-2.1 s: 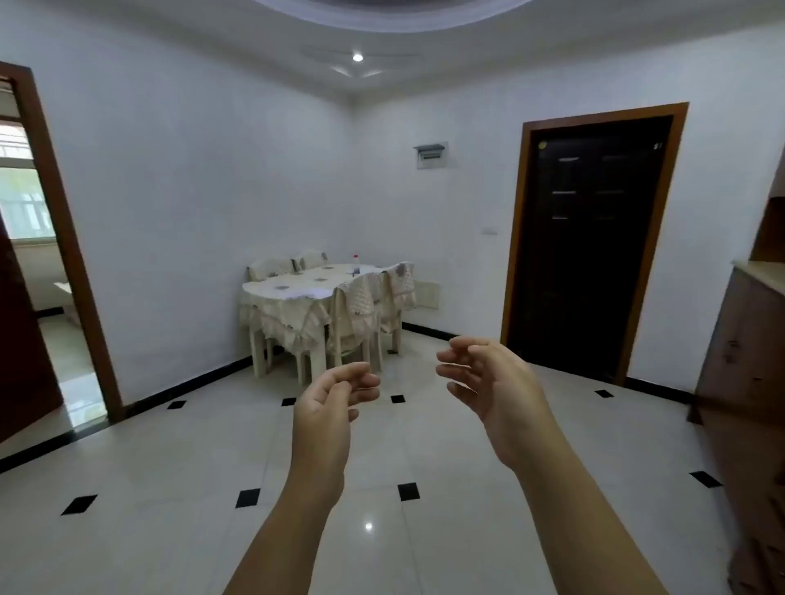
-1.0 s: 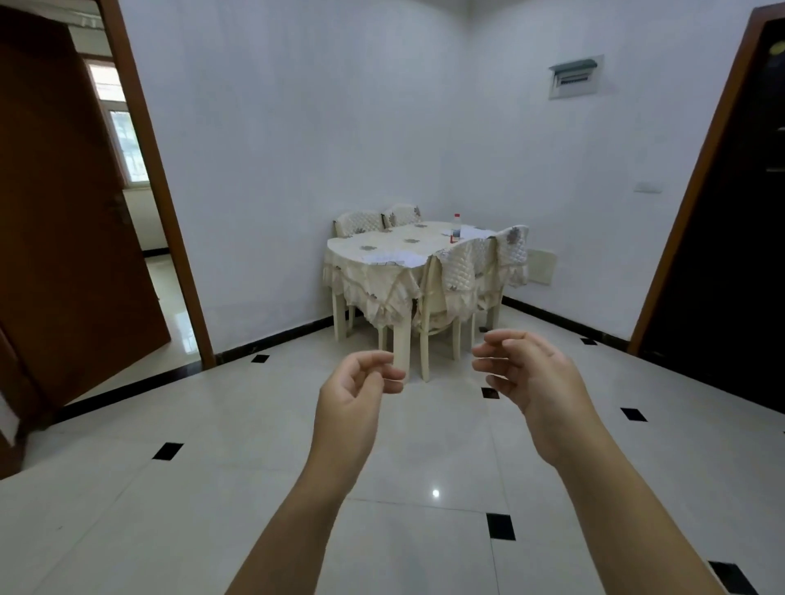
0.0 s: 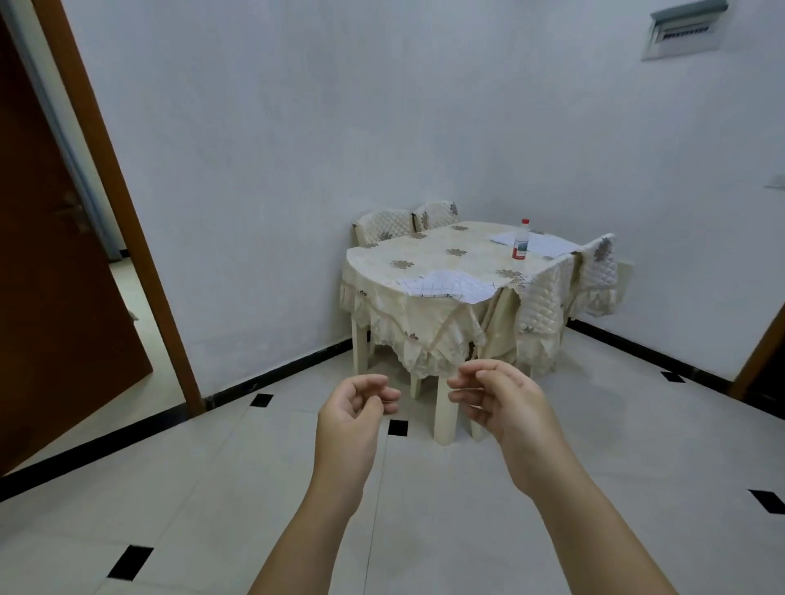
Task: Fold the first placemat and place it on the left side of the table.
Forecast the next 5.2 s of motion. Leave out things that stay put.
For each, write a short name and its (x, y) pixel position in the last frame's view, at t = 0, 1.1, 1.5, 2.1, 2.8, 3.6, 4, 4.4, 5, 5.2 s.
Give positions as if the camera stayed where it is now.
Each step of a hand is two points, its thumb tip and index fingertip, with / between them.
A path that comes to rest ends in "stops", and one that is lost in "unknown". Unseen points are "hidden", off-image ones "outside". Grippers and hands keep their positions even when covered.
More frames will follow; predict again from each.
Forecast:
white black-grid placemat: (456, 285) (456, 285) (456, 285) (456, 285) (460, 281) (460, 277) (452, 266) (443, 251) (411, 217) (403, 210)
left hand: (374, 394)/(390, 376) (357, 250)/(363, 244) (381, 244)/(386, 239) (420, 253)/(424, 253) (423, 278)/(424, 274) (430, 270)/(428, 266) (441, 247)/(445, 242) (444, 226)/(449, 228) (409, 198)/(409, 201) (400, 191)/(399, 192)
right hand: (474, 376)/(456, 369) (392, 241)/(386, 235) (406, 234)/(400, 230) (448, 245)/(443, 241) (444, 272)/(455, 275) (443, 271)/(451, 273) (439, 253)/(448, 250) (446, 243)/(455, 235) (422, 209)/(420, 204) (417, 201)/(414, 198)

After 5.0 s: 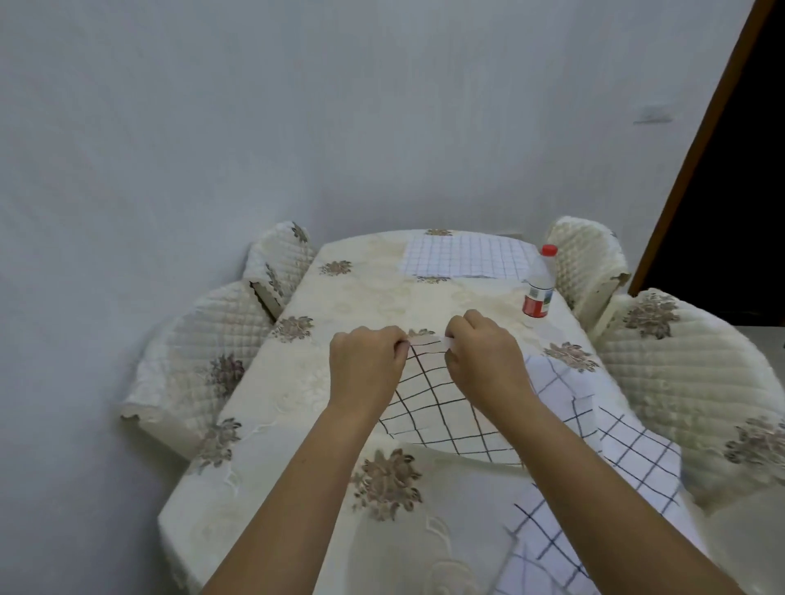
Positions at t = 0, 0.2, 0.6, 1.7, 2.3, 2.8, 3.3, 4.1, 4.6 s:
white black-grid placemat: (448, 405) (392, 388) (358, 365) (366, 328) (365, 302) (358, 306) (362, 408) (348, 540) (366, 507)
left hand: (401, 341)/(400, 348) (342, 321)/(339, 325) (290, 303)/(288, 302) (257, 226)/(251, 236) (248, 170)/(248, 191) (231, 231)/(224, 258) (244, 377)/(236, 403) (252, 480)/(229, 506) (287, 448)/(271, 460)
right hand: (466, 361)/(461, 350) (432, 339)/(423, 336) (428, 287)/(427, 298) (485, 220)/(478, 226) (491, 188)/(489, 200) (493, 238)/(488, 255) (490, 388)/(488, 403) (466, 492)/(474, 514) (464, 464)/(464, 477)

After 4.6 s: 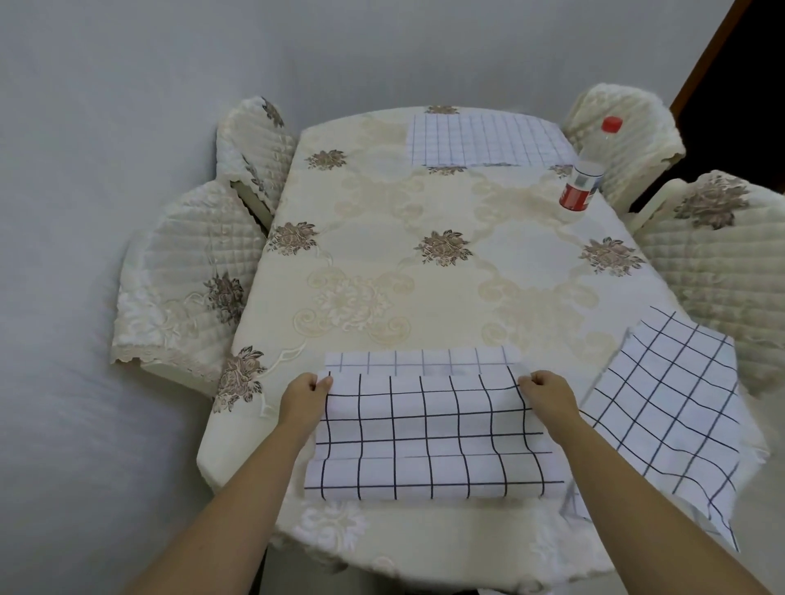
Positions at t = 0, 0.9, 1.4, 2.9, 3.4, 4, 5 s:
white black-grid placemat: (429, 432) (431, 419) (434, 420) (429, 420) (428, 411) (433, 401) (429, 430)
left hand: (326, 377)/(314, 393) (334, 358)/(330, 370) (348, 376)/(339, 363) (441, 509)/(435, 463) (412, 494)/(426, 453) (385, 411)/(396, 402) (369, 357)/(371, 354)
right hand: (525, 378)/(530, 393) (517, 353)/(521, 365) (524, 362)/(527, 359) (449, 506)/(435, 459) (447, 500)/(432, 453) (468, 398)/(468, 408) (492, 362)/(496, 367)

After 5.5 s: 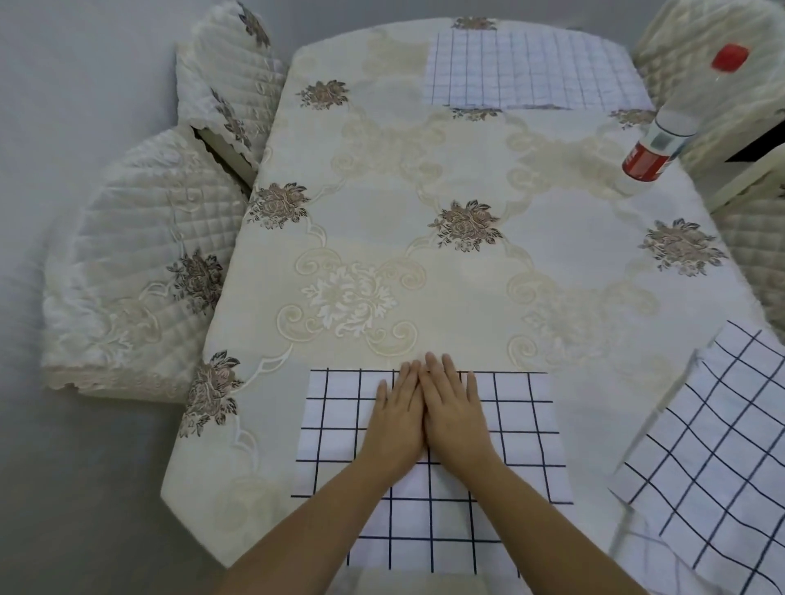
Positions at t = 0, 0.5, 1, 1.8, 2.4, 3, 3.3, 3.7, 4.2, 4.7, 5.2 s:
left hand: (426, 432)/(422, 383) (368, 384)/(355, 350) (426, 412)/(416, 371) (417, 431)/(412, 399) (334, 445)/(323, 414) (349, 490)/(344, 445) (374, 506)/(367, 461) (369, 514)/(366, 464) (341, 479)/(352, 466) (405, 424)/(408, 417) (397, 437)/(403, 421)
right hand: (427, 403)/(422, 369) (475, 379)/(487, 346) (432, 405)/(436, 372) (447, 429)/(453, 392) (523, 442)/(537, 413) (512, 497)/(523, 445) (476, 505)/(497, 457) (484, 517)/(497, 463) (509, 480)/(506, 455) (455, 391)/(465, 357) (434, 384)/(442, 364)

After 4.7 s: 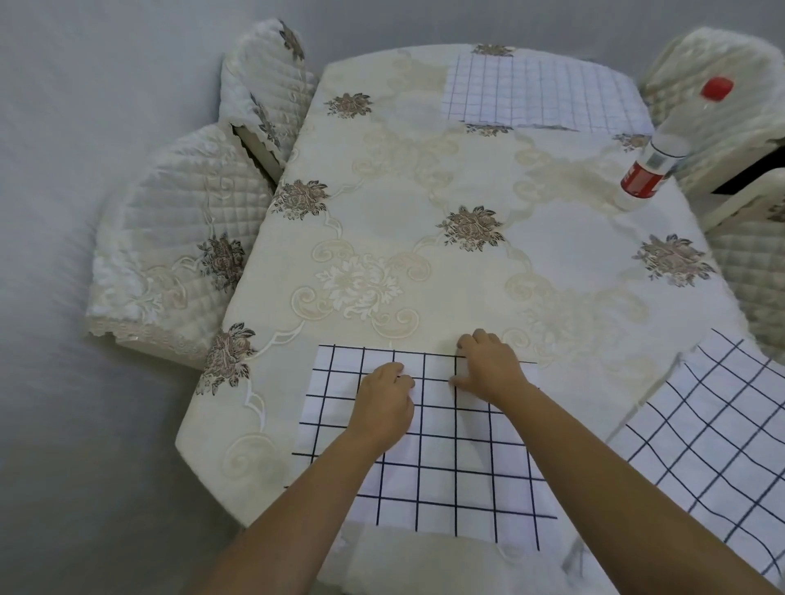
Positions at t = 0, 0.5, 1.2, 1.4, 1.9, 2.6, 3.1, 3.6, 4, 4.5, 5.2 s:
white black-grid placemat: (427, 439) (419, 439) (354, 402) (320, 369) (324, 341) (336, 331) (343, 330) stops
left hand: (401, 399)/(405, 394) (393, 411)/(400, 398) (304, 344)/(315, 340) (301, 326)/(310, 313) (294, 304)/(296, 282) (295, 303)/(298, 279) (310, 305)/(316, 300) (346, 286)/(352, 278) (327, 253)/(329, 234) (332, 290)/(340, 278) (280, 323)/(294, 318)
right hand: (450, 373)/(461, 344) (431, 365)/(440, 349) (345, 323)/(351, 327) (354, 297)/(356, 303) (395, 300)/(389, 306) (410, 292)/(415, 293) (387, 296)/(398, 291) (355, 272)/(363, 263) (381, 253)/(397, 235) (362, 282)/(367, 270) (405, 340)/(408, 316)

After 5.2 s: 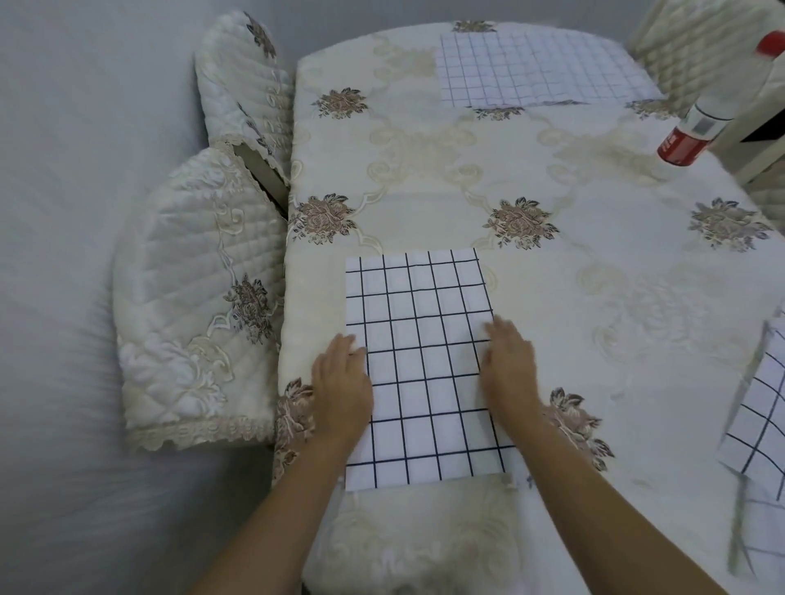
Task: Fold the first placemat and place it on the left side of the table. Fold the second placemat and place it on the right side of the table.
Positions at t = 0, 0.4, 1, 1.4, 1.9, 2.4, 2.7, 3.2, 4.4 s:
white black-grid placemat: (758, 423) (758, 423) (758, 423) (758, 423) (758, 423) (758, 423) outside (756, 405) (637, 402)
left hand: (357, 372)/(363, 361) (383, 410)/(374, 379) (438, 438)/(440, 401) (383, 444)/(380, 406) (422, 443)/(416, 418) (731, 467)/(715, 433) outside outside (598, 439)/(560, 434)
right hand: (493, 360)/(488, 333) (472, 386)/(481, 349) (443, 430)/(440, 395) (526, 439)/(532, 399) (555, 421)/(540, 400) outside outside outside (723, 312)/(719, 279)

